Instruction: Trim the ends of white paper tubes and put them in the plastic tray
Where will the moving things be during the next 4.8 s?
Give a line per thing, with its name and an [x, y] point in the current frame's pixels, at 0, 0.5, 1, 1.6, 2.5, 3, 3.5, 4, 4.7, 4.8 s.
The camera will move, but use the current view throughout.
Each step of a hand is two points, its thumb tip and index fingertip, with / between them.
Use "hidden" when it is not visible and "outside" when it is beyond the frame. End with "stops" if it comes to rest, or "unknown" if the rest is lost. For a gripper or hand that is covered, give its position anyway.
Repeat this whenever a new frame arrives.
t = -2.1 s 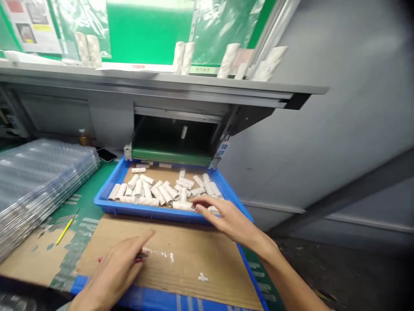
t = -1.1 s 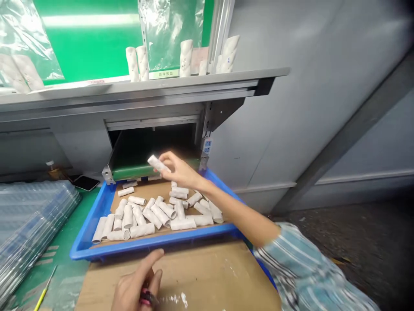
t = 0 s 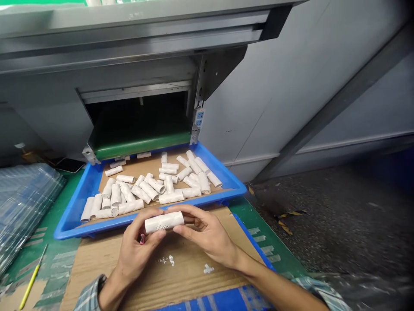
white paper tube: [164, 222] [168, 228] [172, 231] [171, 229] [169, 227] [169, 222] stops
pink utility knife: [142, 238] [144, 247] [146, 253] [146, 250] [146, 246] [128, 240] [127, 242] [126, 244] [147, 241] [145, 242]
left hand: [164, 229]/[161, 215] [167, 237]/[167, 221] [168, 242]/[170, 226] [168, 239]/[169, 224] [166, 236]/[163, 215] [166, 230]/[160, 211] [167, 231]/[161, 213] [168, 232]/[162, 215] [160, 227]/[166, 217] [158, 227]/[165, 217]
right hand: [174, 229]/[167, 211] [184, 223]/[167, 215] [189, 225]/[173, 219] [188, 222]/[171, 215] [179, 227]/[171, 216] stops

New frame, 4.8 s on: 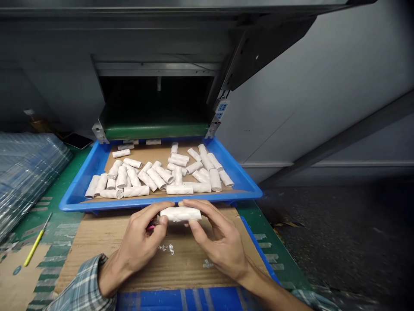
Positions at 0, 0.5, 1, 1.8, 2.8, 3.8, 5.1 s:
white paper tube: [180, 214] [179, 212] [177, 216] [173, 217] [177, 223] [174, 221] [179, 223]
pink utility knife: [150, 228] [149, 226] [147, 230] [147, 228] [144, 224] [142, 224] [146, 229]
left hand: [166, 216]/[174, 207] [170, 218]/[172, 206] [172, 221]/[169, 207] [174, 222]/[170, 210] [179, 229]/[165, 227] [176, 228]/[161, 228] [177, 231]/[165, 232]
right hand: [190, 220]/[182, 205] [189, 220]/[181, 206] [184, 223]/[181, 200] [181, 225]/[176, 209] [177, 228]/[171, 216] [182, 228]/[170, 210] [187, 221]/[181, 217]

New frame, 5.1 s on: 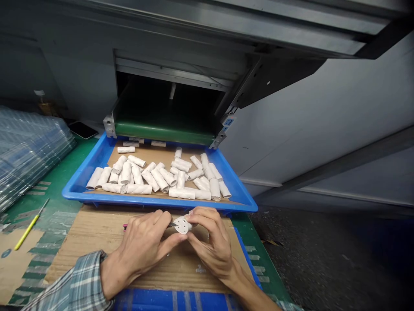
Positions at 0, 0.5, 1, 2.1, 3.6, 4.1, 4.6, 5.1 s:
pink utility knife: [150, 226] [154, 229] [166, 233] [160, 226] stops
left hand: [182, 231]/[167, 232] [186, 236]/[171, 237] [181, 234]/[173, 234] [174, 227]/[183, 213] [172, 224]/[183, 215] [174, 225]/[177, 217] [173, 223]/[177, 223] [173, 224]/[177, 221]

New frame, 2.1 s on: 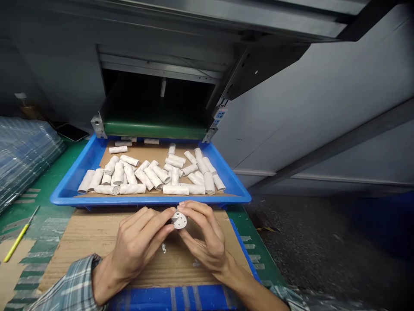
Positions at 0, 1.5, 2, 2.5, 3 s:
left hand: [167, 225]/[175, 210] [165, 222]/[175, 212] [167, 222]/[170, 214] [166, 221]/[170, 220] [166, 222]/[170, 218]

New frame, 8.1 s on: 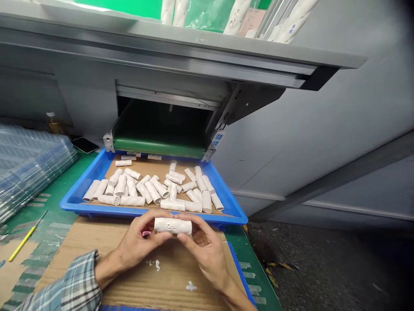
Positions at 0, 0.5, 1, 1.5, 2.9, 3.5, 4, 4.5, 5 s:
white paper tube: [173, 225] [172, 224] [171, 224] [173, 225] [167, 218] [169, 219] [170, 222] [168, 228] [162, 228]
left hand: [169, 233]/[170, 218] [170, 232]/[171, 219] [169, 235]/[172, 220] [170, 236]/[173, 222] [163, 223]/[165, 211] [163, 222]/[165, 212] [168, 243]/[164, 212] [159, 226]/[158, 231] [173, 241]/[154, 233]
right hand: [179, 233]/[179, 218] [178, 234]/[179, 219] [182, 233]/[179, 215] [185, 232]/[178, 219] [175, 225]/[171, 211] [174, 228]/[173, 216] [172, 233]/[170, 216] [177, 238]/[166, 224] [177, 240]/[162, 224]

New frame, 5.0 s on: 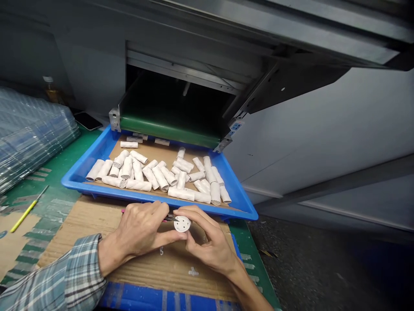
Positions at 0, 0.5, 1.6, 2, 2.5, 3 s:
pink utility knife: [149, 215] [148, 216] [149, 215] [150, 217] [152, 219] [153, 226]
left hand: [186, 234]/[163, 222] [185, 232]/[162, 222] [183, 228]/[163, 222] [181, 226]/[164, 223] [184, 230]/[166, 226] [182, 232]/[168, 234]
right hand: [187, 230]/[173, 214] [187, 230]/[173, 214] [185, 224]/[179, 207] [186, 221]/[183, 212] [189, 222]/[190, 220] [188, 224]/[192, 221]

